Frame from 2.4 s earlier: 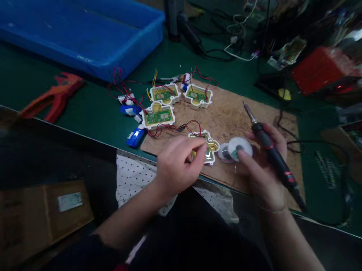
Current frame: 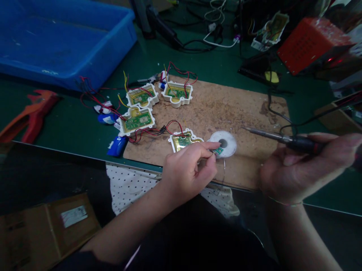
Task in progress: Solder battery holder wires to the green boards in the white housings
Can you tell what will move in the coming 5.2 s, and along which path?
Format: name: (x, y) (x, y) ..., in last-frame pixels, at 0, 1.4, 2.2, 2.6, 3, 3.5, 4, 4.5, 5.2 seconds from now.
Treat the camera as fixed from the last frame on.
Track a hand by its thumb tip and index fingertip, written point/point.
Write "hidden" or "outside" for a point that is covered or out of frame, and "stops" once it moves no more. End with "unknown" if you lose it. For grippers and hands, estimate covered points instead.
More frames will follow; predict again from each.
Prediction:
black and red soldering iron: (305, 144) (292, 150) (297, 150) (299, 138) (260, 140) (256, 137) (257, 144) (256, 145) (262, 140)
left hand: (211, 158)/(209, 162) (210, 158)/(210, 162) (211, 159)/(209, 163) (210, 159)/(210, 162) (210, 157)/(211, 161) (178, 128)/(177, 124) (198, 137)/(201, 137) (208, 151)/(206, 156) (210, 153)/(210, 158)
right hand: (343, 135)/(295, 140) (288, 134)/(277, 149) (304, 134)/(289, 151) (303, 130)/(287, 128) (219, 154)/(253, 114) (218, 154)/(249, 113) (218, 155)/(249, 114) (218, 155)/(247, 116) (225, 151)/(260, 114)

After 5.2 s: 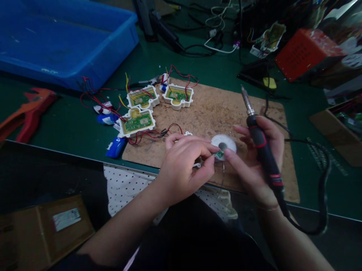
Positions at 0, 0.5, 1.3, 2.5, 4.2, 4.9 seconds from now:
black and red soldering iron: (261, 145) (272, 151) (289, 162) (297, 162) hidden (313, 46)
small green circuit board: (219, 154) (219, 154) (218, 153) (218, 154) (203, 155) (209, 150)
left hand: (210, 156)/(210, 161) (209, 156)/(211, 162) (210, 157)/(210, 162) (209, 157)/(210, 163) (191, 159)/(206, 149) (194, 156)/(206, 152)

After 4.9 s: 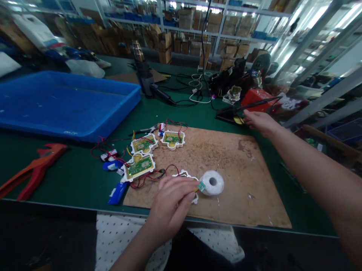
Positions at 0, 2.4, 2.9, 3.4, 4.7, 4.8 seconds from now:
small green circuit board: (201, 186) hidden hidden hidden (200, 164) (198, 164)
black heat-shrink sleeve: hidden hidden (346, 152) (318, 145) (211, 146) (210, 147)
right hand: (244, 112)/(243, 117) (337, 150)/(340, 147) (340, 149)/(344, 147) (326, 141)/(319, 141) (209, 150)/(200, 143) (209, 152)/(200, 145)

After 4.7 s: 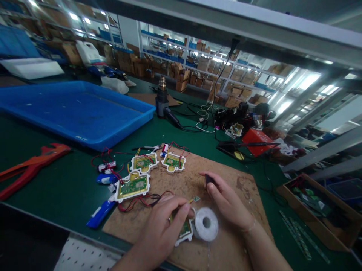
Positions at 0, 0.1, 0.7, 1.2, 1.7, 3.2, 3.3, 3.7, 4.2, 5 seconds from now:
small green circuit board: (196, 199) (194, 198) (192, 196) (194, 202) hidden (204, 200) (204, 198) (198, 197) (202, 195) (208, 193)
black heat-shrink sleeve: (210, 181) (209, 182) (201, 193) (201, 200) (201, 204) (196, 205) (197, 203) (190, 204) (197, 202) (190, 203)
left hand: (188, 204)/(191, 217) (187, 203)/(189, 215) (185, 202)/(190, 207) (188, 206)/(191, 216) (193, 208)/(193, 217) (188, 212)/(186, 193) (190, 213)/(185, 192) (188, 212)/(190, 194) (200, 208)/(205, 191) (197, 204)/(201, 193)
right hand: (207, 185)/(200, 175) (207, 187)/(199, 176) (199, 199)/(190, 190) (201, 206)/(187, 195) (199, 217)/(191, 197) (193, 214)/(198, 195) (192, 212)/(199, 198) (193, 211)/(192, 194) (205, 194)/(209, 206) (211, 189)/(212, 201)

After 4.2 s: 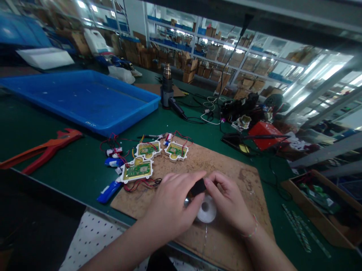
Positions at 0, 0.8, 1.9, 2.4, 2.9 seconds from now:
white housing with green board: (187, 200) (187, 200) hidden hidden (233, 175)
blue battery pack with wires: (109, 191) (109, 191) hidden (284, 190) (260, 165)
black heat-shrink sleeve: (197, 187) (190, 188) hidden outside (236, 170)
right hand: (205, 180)/(209, 193) (212, 176)/(212, 188) (232, 166)/(227, 161) (291, 167)/(278, 158) (242, 163)/(229, 164)

